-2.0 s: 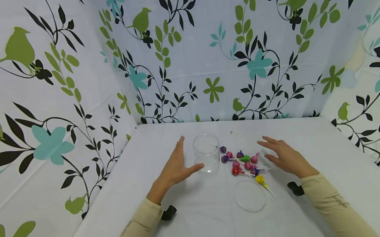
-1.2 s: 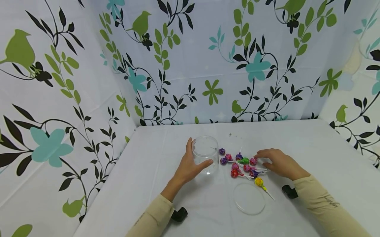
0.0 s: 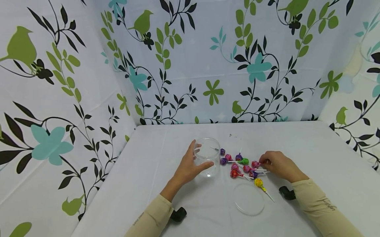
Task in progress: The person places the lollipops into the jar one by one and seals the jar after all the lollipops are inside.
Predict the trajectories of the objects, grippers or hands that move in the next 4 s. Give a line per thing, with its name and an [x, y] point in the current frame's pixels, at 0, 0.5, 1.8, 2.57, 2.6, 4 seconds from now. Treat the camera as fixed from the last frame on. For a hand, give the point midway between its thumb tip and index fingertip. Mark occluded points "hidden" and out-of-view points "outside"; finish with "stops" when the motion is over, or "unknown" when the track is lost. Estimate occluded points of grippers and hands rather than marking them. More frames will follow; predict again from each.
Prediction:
pink lollipop: [255, 165] [255, 164] [250, 153] [238, 146] [237, 146] [207, 146]
right hand: [256, 165] [257, 165] [253, 155] [242, 148] [241, 148] [211, 148]

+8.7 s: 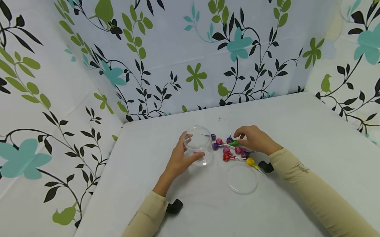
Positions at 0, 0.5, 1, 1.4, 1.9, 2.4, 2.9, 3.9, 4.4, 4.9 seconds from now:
green lollipop: [235, 143] [234, 143] [234, 144] [235, 143] [237, 139] [235, 132] [232, 128] [216, 126] [206, 130] [203, 133]
right hand: [233, 140] [232, 142] [231, 143] [231, 144] [233, 140] [231, 134] [228, 130] [212, 128] [203, 132] [199, 135]

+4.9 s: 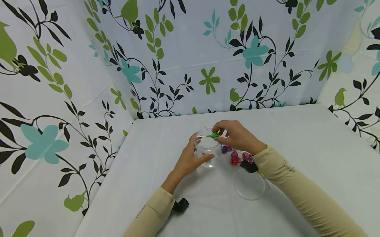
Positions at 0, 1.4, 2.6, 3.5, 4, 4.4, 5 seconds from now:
green lollipop: [214, 135] [211, 152] stops
right hand: [211, 137] [224, 135] [233, 139] [235, 142] [237, 144] stops

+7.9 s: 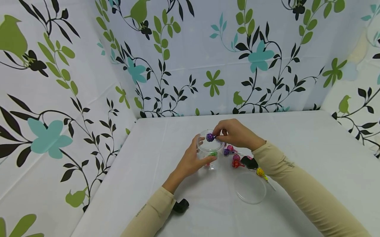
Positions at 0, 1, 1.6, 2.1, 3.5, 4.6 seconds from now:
purple lollipop: [210, 137] [208, 154] stops
right hand: [212, 137] [220, 134] [238, 139] [248, 145] [250, 159] [250, 156]

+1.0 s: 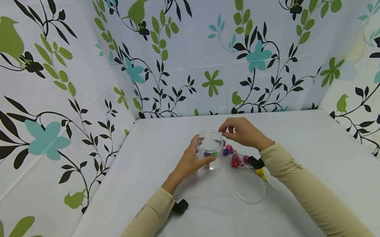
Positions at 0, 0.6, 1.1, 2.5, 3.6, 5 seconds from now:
pink lollipop: [246, 159] [246, 159] [246, 159] [248, 160] [247, 155] [234, 143]
right hand: [218, 134] [237, 139] [246, 144] [249, 159] [249, 156] [236, 144]

